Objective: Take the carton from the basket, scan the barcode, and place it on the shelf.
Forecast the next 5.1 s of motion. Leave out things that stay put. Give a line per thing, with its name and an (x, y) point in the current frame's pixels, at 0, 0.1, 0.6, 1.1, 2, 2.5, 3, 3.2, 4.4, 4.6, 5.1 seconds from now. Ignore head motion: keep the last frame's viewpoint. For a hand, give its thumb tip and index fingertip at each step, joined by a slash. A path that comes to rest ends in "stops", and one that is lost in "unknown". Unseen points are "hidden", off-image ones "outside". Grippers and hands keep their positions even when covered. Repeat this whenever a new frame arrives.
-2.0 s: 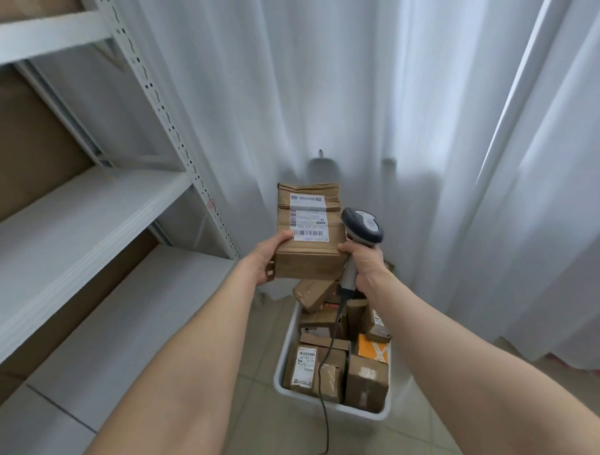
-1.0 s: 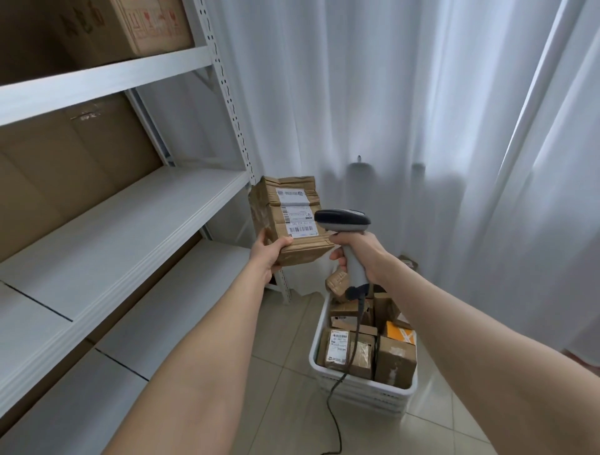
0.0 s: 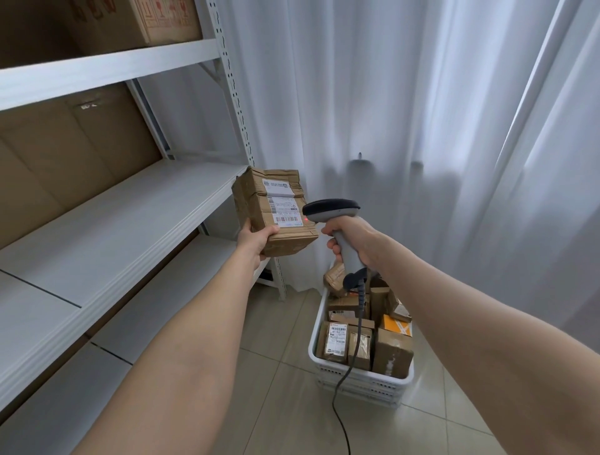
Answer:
gray corded barcode scanner: (339, 226) (340, 225) (344, 221) (342, 218) (313, 215) (230, 235) (87, 261) (44, 268) (96, 244) (171, 232) (339, 244)
large creased brown carton: (275, 211) (274, 211) (274, 208) (273, 205) (251, 210) (155, 233) (12, 275) outside outside outside hidden
left hand: (279, 226)/(260, 217) (278, 227)/(258, 217) (278, 224)/(257, 215) (278, 221)/(257, 213) (248, 218)/(230, 218) (147, 244)/(129, 250) outside outside (11, 258)/(5, 247) (108, 235)/(105, 226) (278, 232)/(274, 221)
right hand: (322, 231)/(322, 231) (323, 231)/(324, 231) (323, 225)/(323, 228) (323, 225)/(324, 227) (294, 219)/(293, 222) (204, 235)/(219, 238) (48, 268)/(77, 265) (4, 278)/(36, 275) (72, 249)/(86, 253) (151, 233)/(158, 238) (323, 239)/(324, 245)

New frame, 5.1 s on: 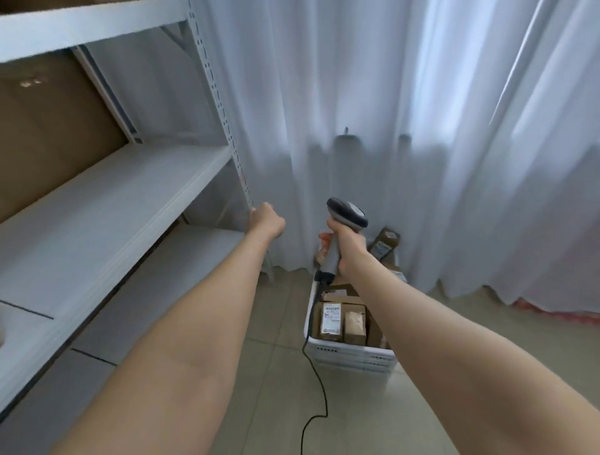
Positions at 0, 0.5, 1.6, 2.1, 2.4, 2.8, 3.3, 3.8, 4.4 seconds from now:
gray corded barcode scanner: (342, 227) (447, 247) (419, 270) (411, 271) (412, 252) (411, 216) (427, 203) (444, 239) (362, 241)
small brown carton with white label: hidden hidden (402, 271) (395, 272) (394, 248) (383, 221) (412, 200) (450, 236) (329, 220)
left hand: (274, 218)/(268, 207) (382, 239)/(372, 229) (398, 271)/(383, 273) (393, 269)/(381, 279) (388, 248)/(377, 252) (369, 212)/(369, 213) (374, 190)/(373, 186) (395, 197)/(386, 194) (322, 234)/(305, 227)
right hand: (325, 222)/(325, 229) (435, 237)/(431, 246) (411, 264)/(415, 272) (403, 265)/(402, 272) (403, 246)/(402, 252) (399, 210)/(403, 219) (415, 197)/(409, 206) (432, 228)/(410, 236) (340, 225)/(339, 230)

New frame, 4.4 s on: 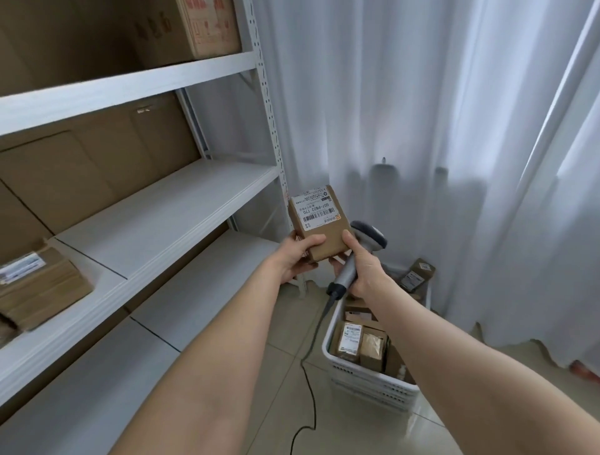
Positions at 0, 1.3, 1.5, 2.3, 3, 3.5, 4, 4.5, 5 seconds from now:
gray corded barcode scanner: (359, 250) (259, 238) (244, 234) (195, 204) (115, 202) (57, 215) (123, 209) (111, 233) (109, 233)
small brown carton with white label: (320, 222) (217, 243) (203, 241) (160, 216) (56, 205) (2, 227) (76, 219) (74, 245) (73, 245)
left hand: (325, 240)/(315, 233) (224, 250)/(212, 240) (211, 248)/(201, 238) (167, 222)/(154, 219) (56, 204)/(53, 220) (0, 221)/(6, 242) (76, 224)/(77, 220) (76, 241)/(67, 247) (77, 241)/(69, 246)
right hand: (339, 233)/(343, 240) (246, 246)/(247, 249) (230, 243)/(232, 245) (182, 212)/(186, 213) (91, 202)/(112, 211) (33, 220)/(49, 220) (104, 215)/(119, 214) (95, 242)/(107, 239) (96, 242)/(106, 238)

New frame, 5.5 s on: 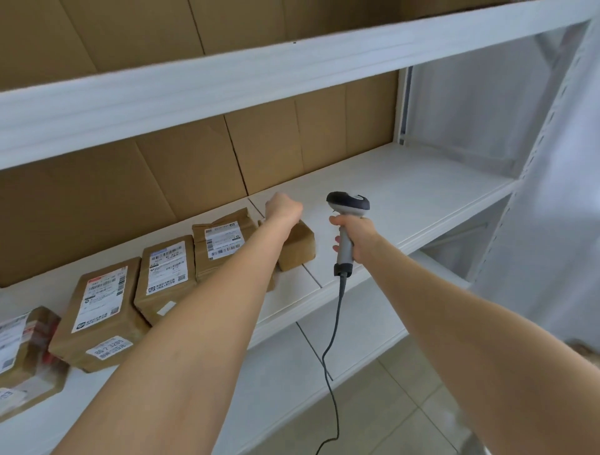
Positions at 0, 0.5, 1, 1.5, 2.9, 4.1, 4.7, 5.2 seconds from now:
gray corded barcode scanner: (347, 218) (520, 274) outside outside outside outside outside outside
left hand: (292, 207)/(291, 202) (440, 242)/(435, 228) outside outside outside outside outside outside
right hand: (328, 224)/(338, 224) (493, 274)/(493, 272) outside outside outside outside outside outside

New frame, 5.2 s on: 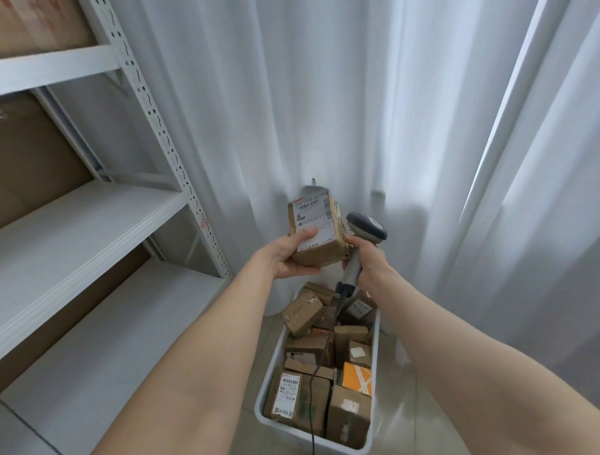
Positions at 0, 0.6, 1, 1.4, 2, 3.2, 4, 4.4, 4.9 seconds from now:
gray corded barcode scanner: (362, 240) (341, 232) (336, 229) (331, 228) (302, 223) (140, 236) outside outside outside
small taped carton with red-marked label: (318, 228) (302, 236) (292, 237) (287, 236) (263, 237) (98, 258) outside outside outside
left hand: (321, 233)/(318, 237) (305, 248)/(291, 231) (295, 249)/(281, 232) (289, 247)/(274, 231) (264, 248)/(250, 233) (82, 258)/(67, 270) outside outside outside
right hand: (342, 237)/(344, 238) (326, 235)/(327, 237) (322, 236)/(323, 238) (317, 236)/(317, 237) (286, 231)/(289, 234) (110, 239)/(130, 243) outside outside outside

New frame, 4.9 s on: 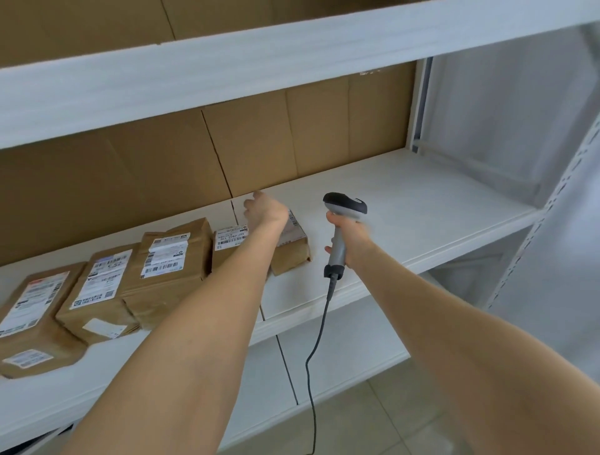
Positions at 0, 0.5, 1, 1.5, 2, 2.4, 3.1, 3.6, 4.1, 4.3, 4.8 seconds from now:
gray corded barcode scanner: (342, 220) (500, 245) outside outside outside outside outside outside outside outside hidden
left hand: (272, 212)/(256, 198) (403, 211)/(389, 197) outside outside outside outside/(591, 429) outside outside outside outside outside
right hand: (325, 216)/(334, 225) (471, 240)/(474, 242) outside outside outside outside outside outside outside outside unknown

